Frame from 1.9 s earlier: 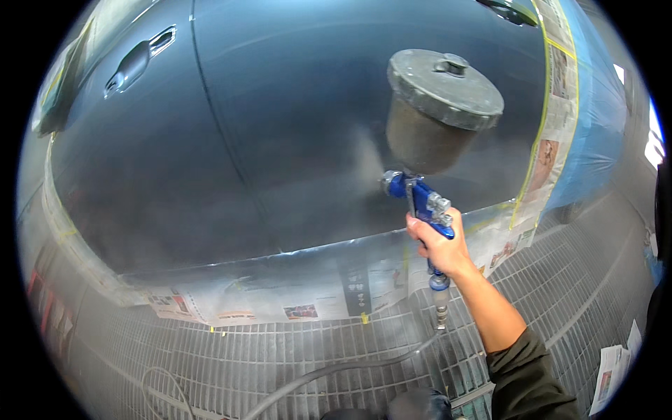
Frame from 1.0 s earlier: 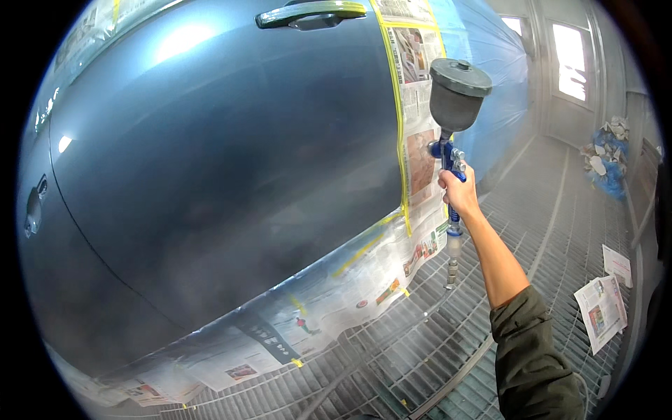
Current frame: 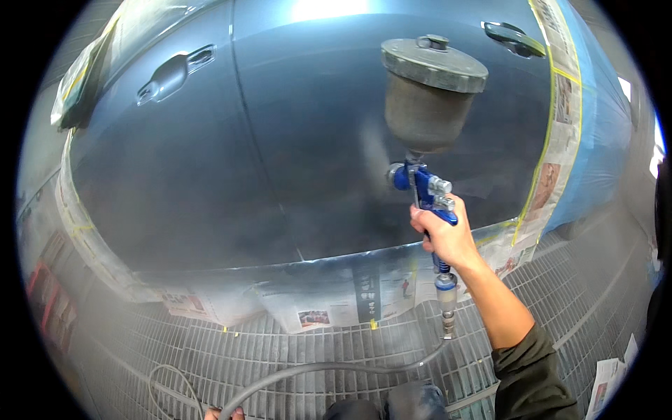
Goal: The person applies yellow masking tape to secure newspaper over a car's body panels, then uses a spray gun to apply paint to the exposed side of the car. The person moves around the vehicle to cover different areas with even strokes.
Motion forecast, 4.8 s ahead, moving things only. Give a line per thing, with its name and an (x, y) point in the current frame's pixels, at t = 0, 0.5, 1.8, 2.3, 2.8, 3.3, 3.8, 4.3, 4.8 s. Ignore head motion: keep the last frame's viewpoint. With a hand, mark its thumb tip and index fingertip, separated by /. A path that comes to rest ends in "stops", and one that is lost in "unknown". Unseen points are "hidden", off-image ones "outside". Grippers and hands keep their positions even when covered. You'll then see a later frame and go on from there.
blue spray gun with gray paint cup: (418, 171) (365, 150) (575, 133) (501, 109) (326, 83) (452, 58) (561, 93) (582, 103) (516, 71)
gray air hose: (320, 366) (306, 366) (472, 310) (378, 334) (288, 353) (373, 339) (490, 306) (489, 285) (386, 307)
left hand: (237, 412)/outside (220, 413)/outside (362, 388)/(348, 403) (260, 392)/(251, 407) (190, 395)/(187, 407) (240, 399)/(231, 417) (350, 392)/(337, 412) (379, 376)/(362, 391) (197, 346)/(181, 367)
right hand: (416, 211)/(419, 212) (369, 190)/(374, 195) (570, 153)/(571, 160) (498, 139)/(499, 143) (329, 123)/(339, 134) (457, 91)/(459, 99) (561, 115)/(560, 120) (578, 116)/(580, 122) (515, 94)/(519, 101)

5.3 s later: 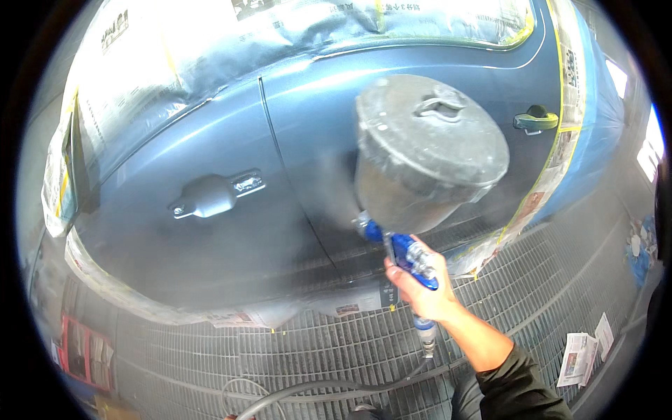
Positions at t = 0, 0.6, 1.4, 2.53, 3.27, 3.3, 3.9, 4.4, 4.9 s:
blue spray gun with gray paint cup: (393, 233) (504, 197) (582, 160) (525, 125) (435, 84) (452, 83) (574, 102) (599, 100) (553, 77)
gray air hose: (328, 384) (414, 347) (498, 297) (417, 379) (370, 400) (379, 397) (525, 323) (546, 293) (490, 344)
left hand: (246, 418)/outside (310, 400)/(311, 403) (429, 349)/(426, 360) outside outside outside (422, 382)/(409, 406) (470, 365)/(460, 379) outside
right hand: (393, 273)/(390, 241) (495, 225)/(492, 215) (577, 179)/(573, 180) (532, 166)/(533, 170) (453, 127)/(455, 128) (469, 125)/(471, 127) (582, 126)/(581, 128) (603, 120)/(601, 120) (566, 103)/(566, 103)

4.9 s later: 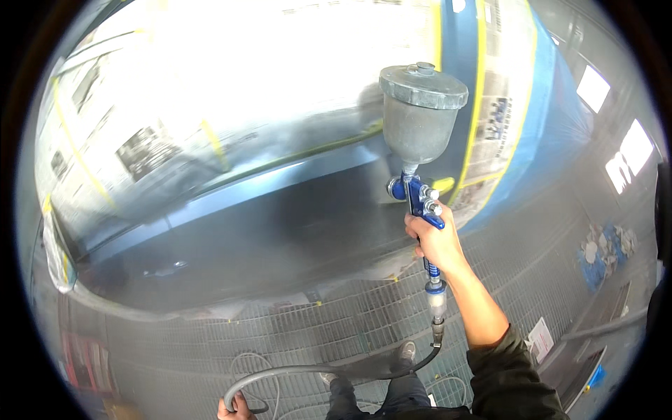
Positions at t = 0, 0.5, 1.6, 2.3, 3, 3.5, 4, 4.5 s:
blue spray gun with gray paint cup: (412, 184) (202, 225) (420, 145) (525, 126) (503, 88) (508, 63) (530, 42) outside
gray air hose: (323, 369) (246, 387) (360, 363) (408, 337) (404, 334) (407, 322) (438, 309) (468, 308)
left hand: (236, 394)/(239, 403) (187, 402)/(191, 415) (254, 374)/(256, 392) (310, 371)/(312, 388) (297, 363)/(298, 374) (295, 356)/(294, 371) (305, 354)/(304, 368) (310, 349)/(306, 363)
right hand: (412, 219)/(414, 218) (211, 257)/(217, 259) (426, 181)/(421, 173) (525, 152)/(522, 151) (508, 118)/(510, 125) (512, 91)/(516, 101) (534, 68)/(538, 77) (513, 16)/(517, 25)

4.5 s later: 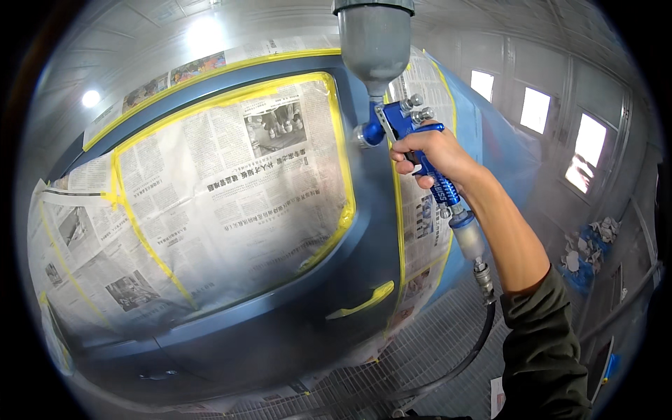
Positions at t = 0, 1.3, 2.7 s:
blue spray gun with gray paint cup: (388, 120) (419, 52) (513, 208)
gray air hose: (420, 388) (452, 353) (450, 380)
right hand: (400, 146)/(405, 156) (425, 71)/(426, 80) (512, 230)/(505, 212)

